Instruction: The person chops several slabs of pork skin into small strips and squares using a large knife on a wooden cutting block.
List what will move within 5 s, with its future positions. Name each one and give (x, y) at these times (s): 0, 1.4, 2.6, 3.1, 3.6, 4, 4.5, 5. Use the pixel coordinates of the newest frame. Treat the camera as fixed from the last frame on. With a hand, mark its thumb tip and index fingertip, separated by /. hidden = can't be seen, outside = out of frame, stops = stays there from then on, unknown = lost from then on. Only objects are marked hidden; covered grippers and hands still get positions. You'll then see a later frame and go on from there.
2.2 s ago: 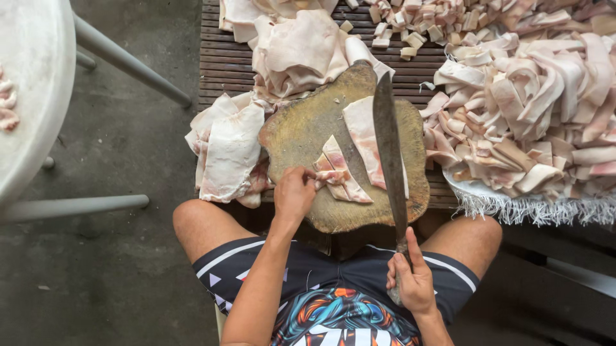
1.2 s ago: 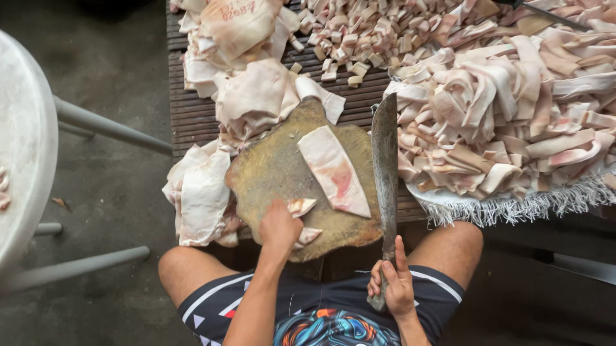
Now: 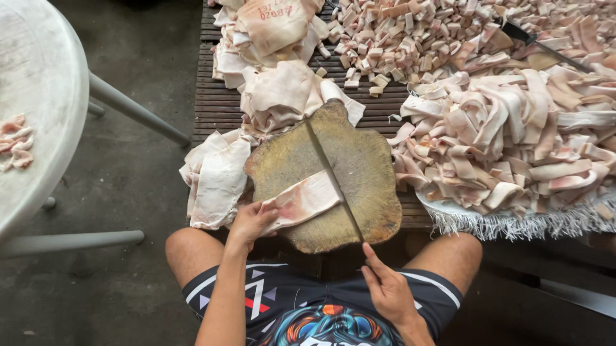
large machete-like knife: (338, 187) (334, 191) (352, 142) (328, 175) (344, 159) (301, 194) (326, 188) (357, 140)
tapered pork skin slab with red patch: (300, 202) (306, 200) (305, 199) (296, 190) (304, 191) (299, 185) stops
left hand: (278, 212)/(278, 207) (286, 207)/(289, 199) (288, 200)/(285, 202) (285, 196)/(288, 197) (291, 193)/(292, 190) (270, 186)/(267, 179) (264, 191)/(262, 186) (263, 191)/(262, 186)
right hand: (366, 269)/(369, 242) (350, 267)/(353, 241) (356, 277)/(356, 265) (350, 253)/(353, 227) (360, 250)/(367, 219) (331, 269)/(329, 243) (343, 262)/(344, 242) (359, 281)/(376, 269)

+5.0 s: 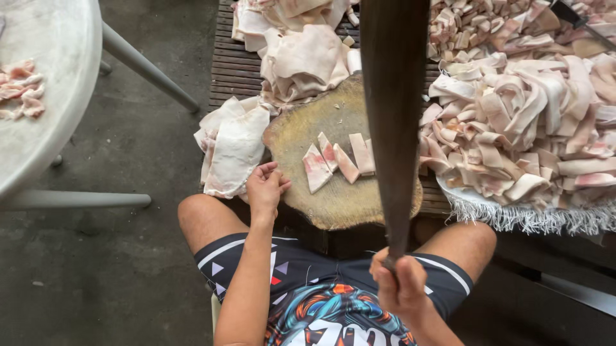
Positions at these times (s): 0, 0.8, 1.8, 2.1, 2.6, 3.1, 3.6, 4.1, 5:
large machete-like knife: (395, 125) (410, 160) (425, 141) (462, 139) (402, 147) (399, 148) (398, 156) (398, 187) (363, 176)
tapered pork skin slab with red patch: (323, 163) (353, 167) (362, 150) (433, 139) hidden hidden hidden hidden hidden
long rectangular pork skin strip: (354, 61) (354, 61) (354, 61) (354, 61) (377, 82) (374, 81) (353, 159) (369, 177) (328, 175)
left hand: (279, 170)/(277, 165) (374, 163)/(341, 139) (344, 159)/(341, 144) (420, 128)/(403, 122) (381, 102)/(368, 87) (374, 73)/(359, 57) (340, 160)/(334, 157) (367, 172)/(345, 156) (291, 179)/(292, 167)
right hand: (381, 270)/(404, 261) (399, 244)/(417, 218) (413, 229)/(439, 204) (428, 229)/(466, 210) (408, 226)/(422, 200) (402, 221)/(414, 198) (394, 231)/(410, 205) (393, 252)/(411, 225) (378, 250)/(383, 225)

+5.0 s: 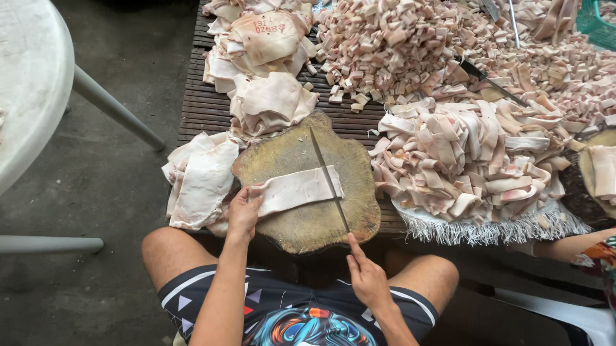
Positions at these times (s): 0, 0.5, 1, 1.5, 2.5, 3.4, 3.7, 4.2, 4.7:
large machete-like knife: (331, 186) (392, 152) (398, 136) (357, 143) (308, 181) (289, 187) (322, 169) (307, 144) (306, 163)
long rectangular pork skin strip: (298, 189) (302, 190) (302, 188) (291, 186) (283, 190) (279, 193) (277, 187) (284, 196) (298, 190)
left hand: (263, 195)/(264, 184) (264, 201)/(265, 190) (264, 203)/(265, 196) (261, 202)/(259, 195) (270, 196)/(265, 190) (262, 190)/(259, 188) (264, 192)/(263, 192) (280, 208)/(279, 217) (273, 219)/(274, 220)
right hand: (349, 255)/(352, 230) (373, 266)/(392, 249) (376, 273)/(396, 253) (366, 263)/(379, 235) (334, 254)/(335, 229) (315, 254)/(316, 227) (337, 243)/(343, 217) (339, 268)/(347, 242) (335, 257)/(339, 227)

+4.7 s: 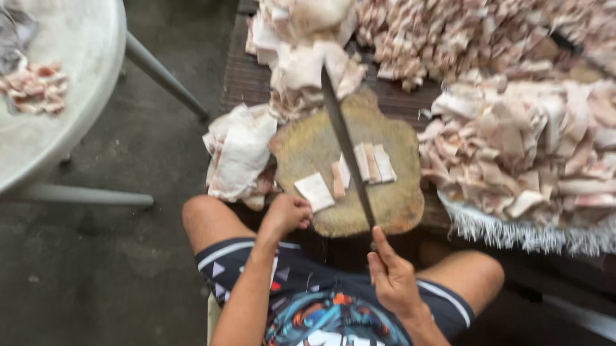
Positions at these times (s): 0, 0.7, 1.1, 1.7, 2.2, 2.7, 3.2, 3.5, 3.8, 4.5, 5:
large machete-like knife: (348, 154) (408, 161) (445, 169) (418, 147) (385, 153) (398, 143) (403, 147) (406, 147) (382, 166) (520, 142) (424, 127)
long rectangular pork skin strip: (337, 180) (361, 168) (365, 169) hidden hidden hidden hidden hidden hidden hidden hidden
pork skin slab with two pink spots: hidden hidden hidden (315, 62) (314, 61) (330, 49) (351, 177) (351, 180) (344, 192) (347, 194) (344, 190)
left hand: (309, 207)/(309, 208) (380, 171)/(329, 147) (367, 172)/(359, 151) (353, 108)/(354, 99) (304, 69)/(296, 76) (315, 59)/(307, 67) (331, 178)/(314, 157) (330, 192)/(315, 184) (315, 170)/(310, 183) (320, 187)/(318, 188) (317, 186)/(316, 188)
right hand: (371, 256)/(378, 225) (401, 251)/(417, 222) (423, 256)/(443, 232) (401, 227)/(421, 204) (381, 214)/(394, 193) (396, 204)/(408, 184) (405, 200)/(414, 178) (406, 202)/(417, 180) (387, 246)/(397, 219) (406, 283)/(420, 263) (417, 267)/(437, 236)

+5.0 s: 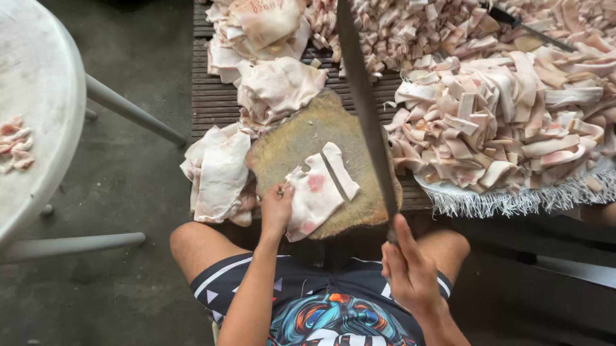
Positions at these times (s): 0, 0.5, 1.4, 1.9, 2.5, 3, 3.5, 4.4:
large machete-like knife: (371, 120) (329, 167) (371, 125) (323, 172) (291, 181) (372, 161) (422, 151) (398, 155)
pork skin slab with two pink spots: (317, 192) (313, 190) (316, 183) (318, 197) (310, 172) (326, 181) (329, 161) hidden
large wide pork skin slab: (280, 88) (280, 88) (280, 88) (280, 88) (280, 88) (280, 88) (280, 88) (293, 69)
left hand: (291, 193)/(291, 195) (290, 188)/(287, 192) (288, 200)/(286, 200) (282, 197)/(284, 197) (287, 204)/(279, 202) (338, 173)/(287, 162) (325, 173)/(310, 149) (301, 100)/(297, 87)
right hand: (390, 254)/(401, 221) (358, 248)/(358, 221) (373, 273)/(360, 252) (351, 237)/(350, 208) (326, 246)/(322, 220) (376, 236)/(387, 207) (407, 236)/(424, 214) (399, 230)/(416, 209)

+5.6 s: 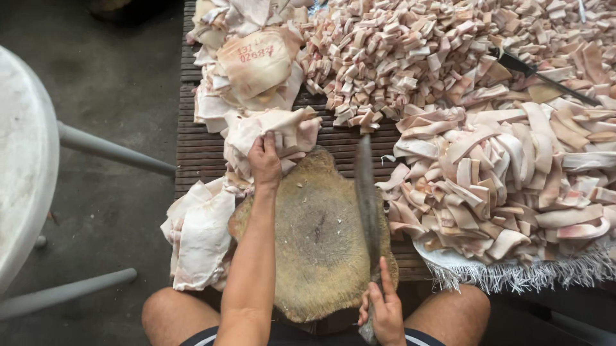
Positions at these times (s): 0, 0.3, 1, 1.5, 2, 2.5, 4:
large machete-like knife: (369, 219) (378, 223) (379, 239) (387, 236) (424, 249) (334, 254) (311, 267)
large wide pork skin slab: (273, 136) (316, 207) (330, 291) (297, 265) (339, 296) (312, 271) (310, 251)
left hand: (270, 133)/(278, 133) (304, 224)/(308, 230) (312, 236)/(311, 237) (260, 235)/(260, 222) (309, 287)/(329, 279) (291, 265)/(274, 263) (292, 228)/(282, 221)
right hand: (371, 290)/(383, 262) (378, 286)/(391, 259) (377, 297)/(393, 267) (385, 299)/(400, 268) (414, 314)/(432, 286) outside/(371, 317) (349, 343)/(344, 309)

